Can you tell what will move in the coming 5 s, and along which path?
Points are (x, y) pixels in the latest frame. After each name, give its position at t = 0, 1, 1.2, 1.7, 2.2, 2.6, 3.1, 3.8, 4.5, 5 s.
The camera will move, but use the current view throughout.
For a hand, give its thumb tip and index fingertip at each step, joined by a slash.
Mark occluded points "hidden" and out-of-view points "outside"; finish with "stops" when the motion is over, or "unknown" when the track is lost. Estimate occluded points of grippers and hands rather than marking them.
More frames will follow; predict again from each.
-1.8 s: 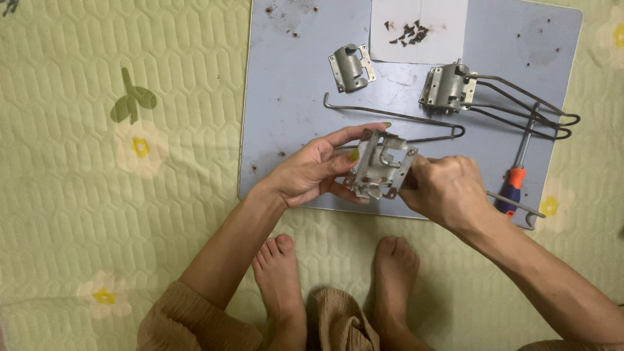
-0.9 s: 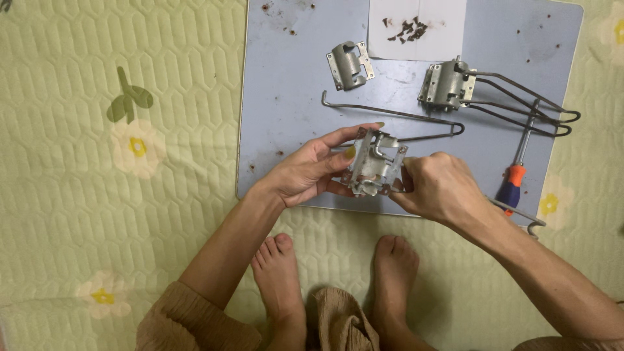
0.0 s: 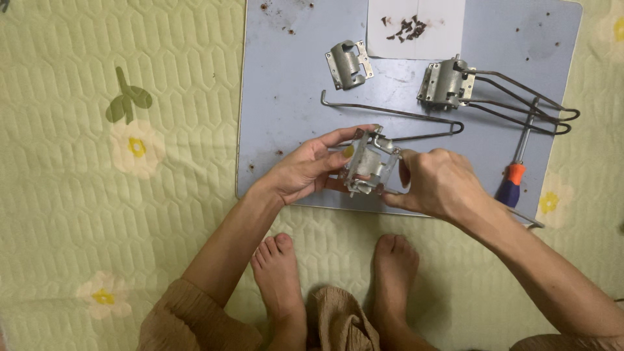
metal hinge bracket with wire leg: (374, 163) (436, 101) (435, 93) (443, 85) (435, 84) stops
metal hinge bracket: (348, 64) (348, 64) (348, 64) (348, 64) (344, 69) (340, 65) (350, 143) (347, 159) (349, 162) (355, 166)
bent wire hairpin leg: (409, 115) (409, 115) (409, 115) (409, 115) (408, 136) (404, 140) (442, 152) (468, 149) (479, 143) (485, 145)
left hand: (347, 155)/(368, 131) (325, 112)/(330, 107) (330, 122)/(333, 117) (334, 94)/(330, 83) (346, 103)/(328, 44) (346, 97)/(331, 44) (348, 178)/(349, 117) (347, 192)/(353, 131) (346, 191)/(353, 136) (359, 182)/(352, 149)
right hand: (388, 201)/(410, 179) (456, 121)/(469, 78) (452, 111)/(468, 74) (454, 115)/(480, 68) (342, 167)/(352, 106) (340, 165)/(352, 110) (436, 133)/(423, 133) (428, 131)/(431, 142) (413, 132)/(426, 144) (402, 145)/(414, 147)

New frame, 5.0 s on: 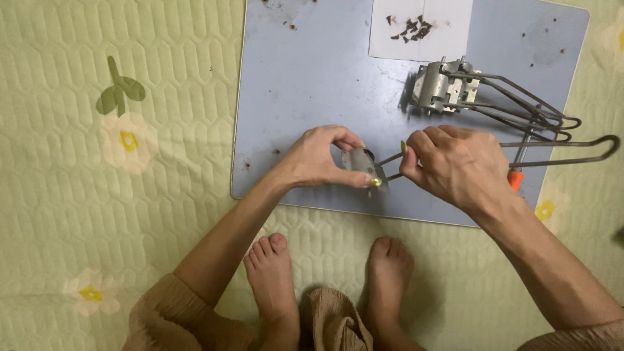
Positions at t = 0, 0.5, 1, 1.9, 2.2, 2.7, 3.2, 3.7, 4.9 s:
metal hinge bracket: (362, 168) (379, 173) (379, 163) (392, 177) (391, 170) (389, 166) (386, 168) (383, 177) (365, 157)
bent wire hairpin leg: (503, 154) (452, 201) (435, 217) (449, 204) (452, 207) (454, 209) (456, 207) (461, 204) (445, 197)
left hand: (364, 184)/(357, 149) (364, 172)/(372, 146) (360, 197)/(378, 132) (369, 218)/(391, 142) (369, 213)/(387, 130) (366, 207)/(384, 127) (365, 210)/(384, 129) (362, 213)/(384, 140) (354, 183)/(361, 129)
right hand: (409, 147)/(422, 150) (395, 147)/(398, 190) (383, 171)/(382, 186) (395, 192)/(411, 187) (398, 187)/(413, 183) (406, 195)/(413, 182) (400, 194)/(410, 184) (405, 193)/(414, 188) (372, 205)/(391, 169)

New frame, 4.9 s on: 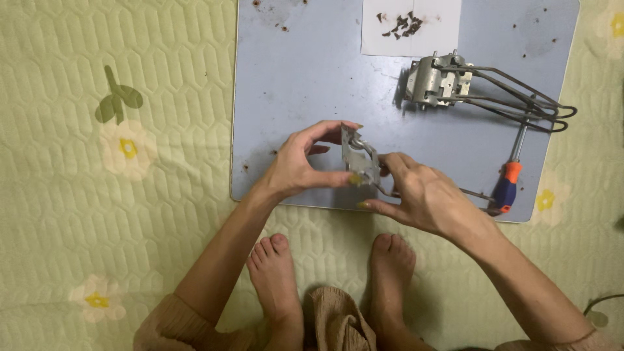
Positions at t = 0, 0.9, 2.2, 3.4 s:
metal hinge bracket: (359, 156) (347, 134) (365, 125) (353, 132)
bent wire hairpin leg: (439, 193) (390, 177) (310, 169) (276, 181)
left hand: (348, 182)/(354, 129) (309, 114)/(311, 107) (360, 166)/(321, 155) (343, 176)/(320, 163)
right hand: (367, 203)/(385, 167) (374, 183)/(376, 160) (335, 202)/(327, 163) (363, 149)/(388, 122)

